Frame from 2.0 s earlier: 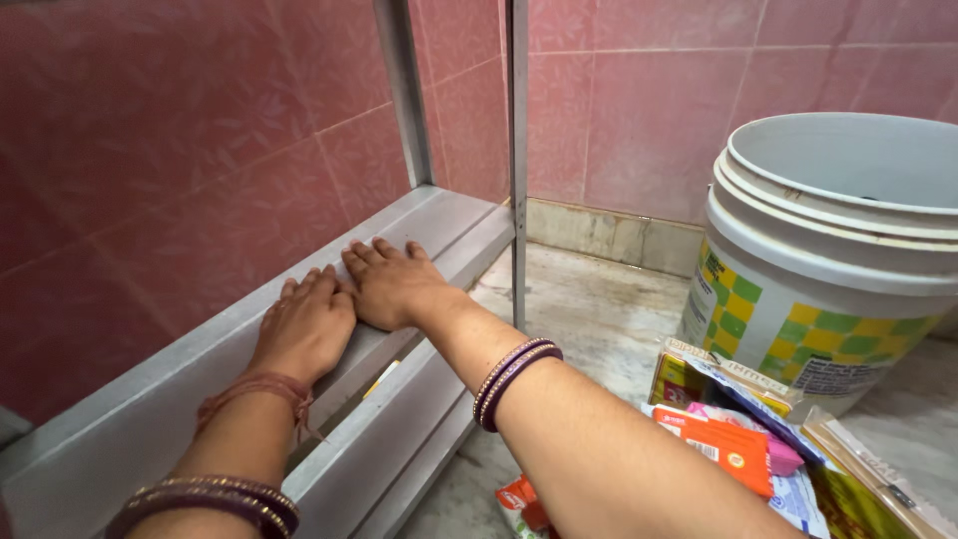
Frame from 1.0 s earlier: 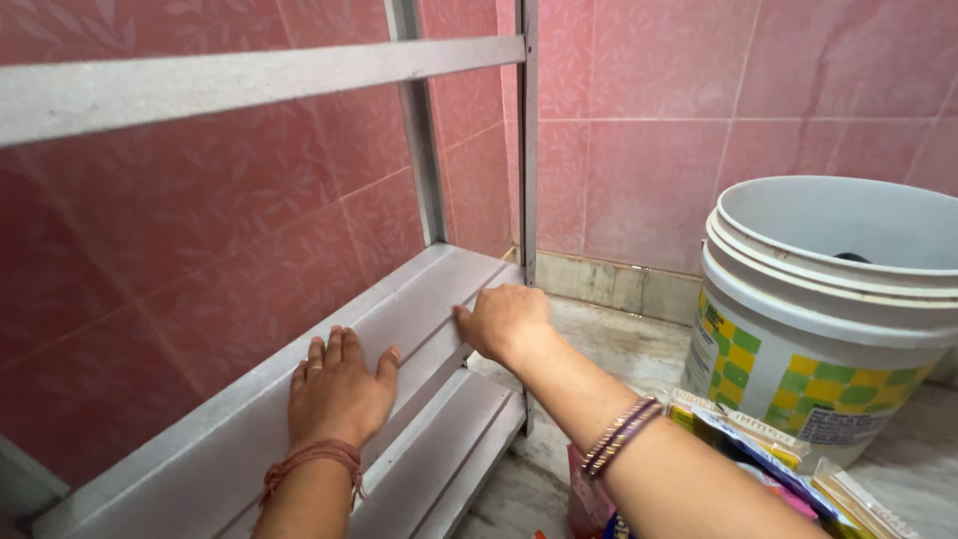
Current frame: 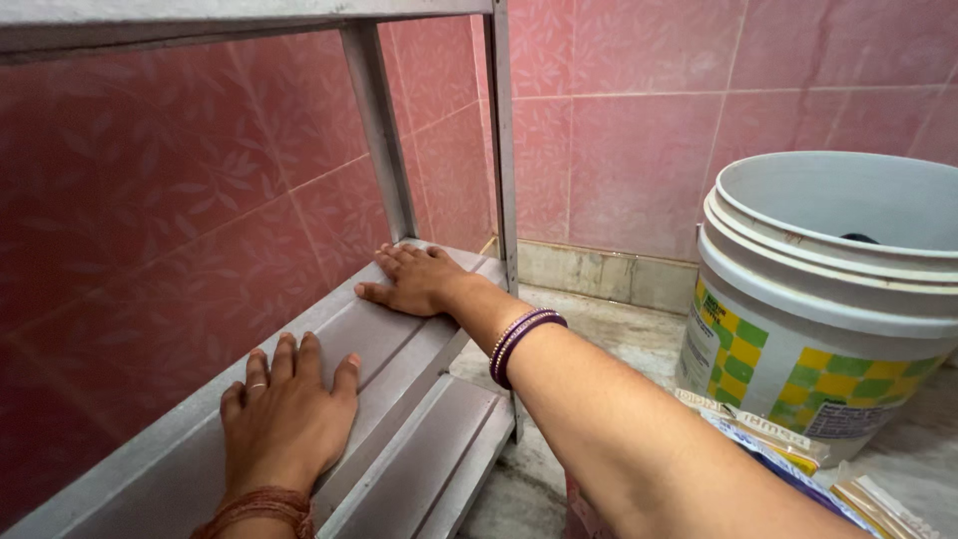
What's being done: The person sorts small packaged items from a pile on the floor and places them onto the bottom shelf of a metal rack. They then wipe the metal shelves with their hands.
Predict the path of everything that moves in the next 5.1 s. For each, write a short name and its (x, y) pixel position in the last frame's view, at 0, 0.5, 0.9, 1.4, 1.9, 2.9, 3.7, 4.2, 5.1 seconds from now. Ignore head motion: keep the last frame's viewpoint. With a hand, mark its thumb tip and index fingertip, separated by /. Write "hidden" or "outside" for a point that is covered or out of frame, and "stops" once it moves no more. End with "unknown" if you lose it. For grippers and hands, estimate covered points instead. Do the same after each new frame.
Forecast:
left hand: (348, 362)/(306, 340) (353, 363)/(306, 338) (355, 359)/(310, 338) (363, 347)/(319, 335) (456, 378)/(405, 351) outside outside outside outside
right hand: (358, 290)/(377, 251) (372, 278)/(403, 242) (411, 276)/(446, 244) (464, 334)/(480, 284) (517, 364)/(485, 387) outside outside outside/(370, 514) outside

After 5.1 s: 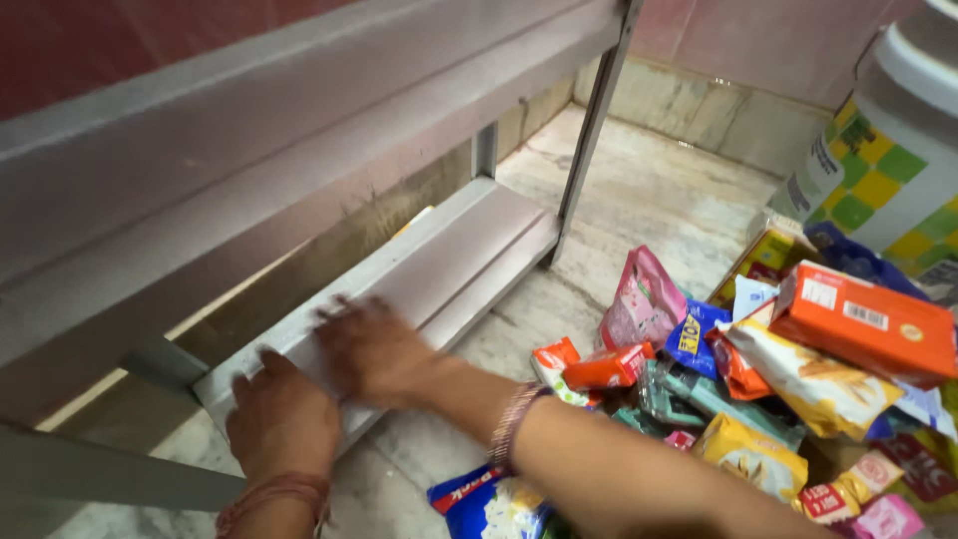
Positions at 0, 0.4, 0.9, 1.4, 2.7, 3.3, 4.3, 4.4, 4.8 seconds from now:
left hand: (304, 377)/(277, 352) (273, 356)/(204, 378) (295, 373)/(249, 379) (354, 330)/(306, 315) (453, 358)/(415, 302) (455, 360)/(404, 305) (452, 358)/(392, 296) (454, 358)/(394, 290) (516, 232)/(537, 252)
right hand: (339, 383)/(316, 332) (286, 435)/(240, 382) (372, 291)/(392, 239) (375, 414)/(359, 333) (416, 301)/(399, 266) (460, 226)/(483, 192) (549, 309)/(528, 248) (540, 325)/(524, 259) (522, 246)/(525, 225)

